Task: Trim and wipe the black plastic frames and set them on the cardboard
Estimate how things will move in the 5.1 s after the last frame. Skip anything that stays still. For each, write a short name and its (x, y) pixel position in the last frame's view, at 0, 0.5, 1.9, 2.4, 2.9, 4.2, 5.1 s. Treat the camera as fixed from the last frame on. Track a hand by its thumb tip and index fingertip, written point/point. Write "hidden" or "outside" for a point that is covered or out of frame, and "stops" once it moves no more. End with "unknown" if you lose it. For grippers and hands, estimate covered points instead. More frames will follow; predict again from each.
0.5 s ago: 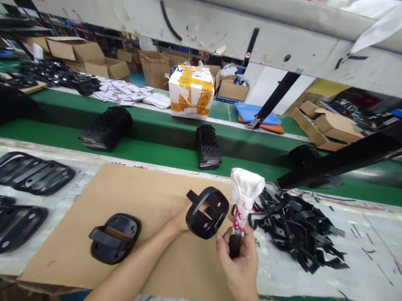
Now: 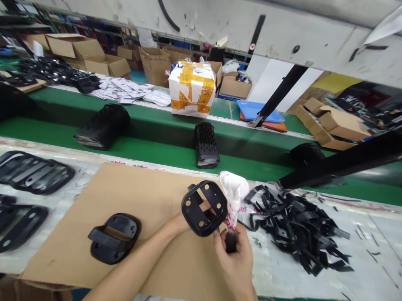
mallet with white wrapped head: (232, 219) (231, 215) (225, 236) (221, 234) (224, 232) (219, 233) (224, 227)
black plastic frame with handle: (204, 207) (214, 205) (213, 197) (213, 197) (214, 196) hidden (206, 205)
left hand: (217, 203)/(222, 208) (204, 189)/(212, 199) (197, 194)/(202, 178) stops
right hand: (216, 230)/(220, 226) (218, 224)/(220, 233) (227, 249)/(223, 241) (226, 241)/(220, 237) (227, 238)/(221, 239) (222, 225)/(219, 209) (210, 192)/(207, 186)

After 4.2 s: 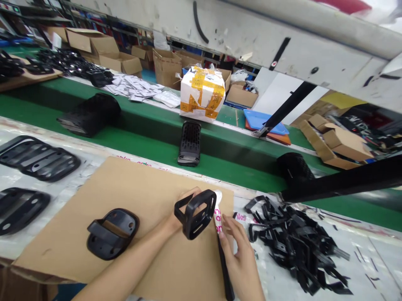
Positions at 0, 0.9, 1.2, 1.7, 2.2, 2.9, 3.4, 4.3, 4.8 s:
mallet with white wrapped head: (221, 238) (230, 233) stops
black plastic frame with handle: hidden (206, 209) (208, 214) (210, 219) (209, 219) (217, 210) (219, 196) (200, 215) (206, 216)
right hand: (221, 231)/(219, 215) (212, 196)/(209, 190) (210, 197)/(208, 192) (207, 200)/(204, 193) (207, 200)/(204, 196) (220, 191)/(218, 189) (225, 192)/(228, 181) (208, 199)/(203, 190) (210, 196)/(201, 195)

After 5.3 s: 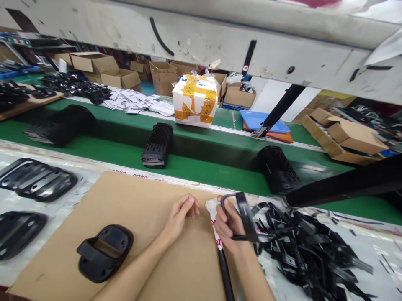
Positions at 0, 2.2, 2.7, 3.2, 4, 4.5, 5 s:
black plastic frame with handle: (242, 217) outside hidden hidden hidden outside outside
black plastic frame with handle: (106, 253) (106, 253) (106, 253) (131, 237) (194, 204) (204, 211) (195, 200)
black U-shaped plastic strip: (237, 240) (237, 240) (237, 240) (240, 228) (216, 218) (222, 204) (216, 211)
left hand: (196, 196)/(198, 208) outside unknown
right hand: (221, 201)/(211, 203) (191, 217)/(189, 217) (194, 218)/(188, 221) (240, 227)/(230, 220) (215, 197)/(212, 196) (213, 199)/(213, 196) (218, 195)/(215, 193)

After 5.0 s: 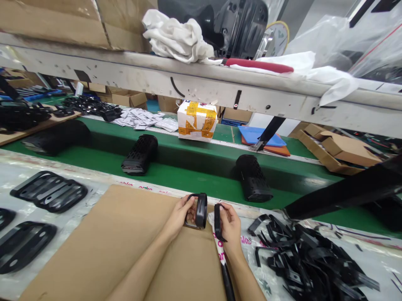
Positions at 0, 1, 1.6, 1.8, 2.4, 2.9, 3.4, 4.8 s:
black plastic frame with handle: (198, 211) (202, 222) (203, 226) (203, 221) (203, 216) (207, 219) (205, 222) (223, 210)
left hand: (196, 197)/(198, 199) (201, 202)/(204, 205) (206, 213)/(207, 208) (203, 211)/(205, 208) (201, 208)/(200, 205) (197, 199)/(200, 211) (198, 200)/(197, 214) (217, 219)/(217, 218)
right hand: (220, 206)/(217, 205) (215, 211)/(216, 212) (214, 216)/(212, 213) (216, 215)/(211, 208) (201, 229)/(213, 200) (211, 230)/(214, 201) (210, 230)/(212, 201) (223, 220)/(235, 198)

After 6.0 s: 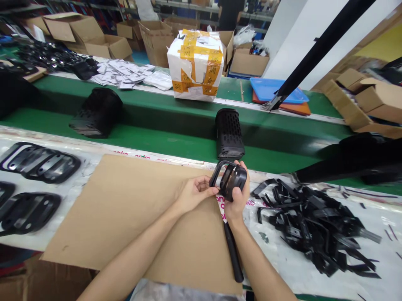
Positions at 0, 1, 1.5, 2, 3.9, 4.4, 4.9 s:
mallet with white wrapped head: (226, 226) (226, 226) (226, 226) (226, 226) (226, 226) (226, 226) (224, 235)
black plastic frame with handle: (229, 180) (228, 182) (225, 181) (219, 185) (226, 182) (227, 181) (196, 178)
left hand: (221, 190)/(216, 187) (211, 179)/(214, 187) (209, 176)/(210, 187) (204, 171)/(208, 184) (209, 180)/(211, 190) (217, 185)/(214, 186) (186, 173)/(190, 169)

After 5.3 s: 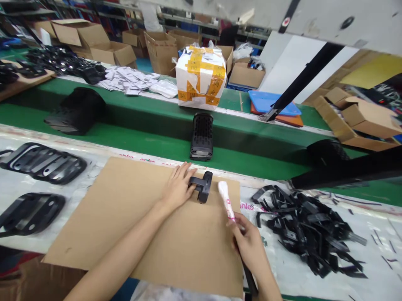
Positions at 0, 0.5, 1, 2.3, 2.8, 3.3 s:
mallet with white wrapped head: (236, 230) (226, 240) (232, 242) hidden (224, 216) (223, 224)
black plastic frame with handle: (203, 186) (211, 193) (211, 195) hidden hidden (199, 204)
left hand: (192, 184)/(196, 170) (199, 191)/(202, 175) (197, 189)/(202, 175) unknown
right hand: (227, 218)/(225, 222) (220, 230)/(215, 223) (229, 238)/(225, 228) unknown

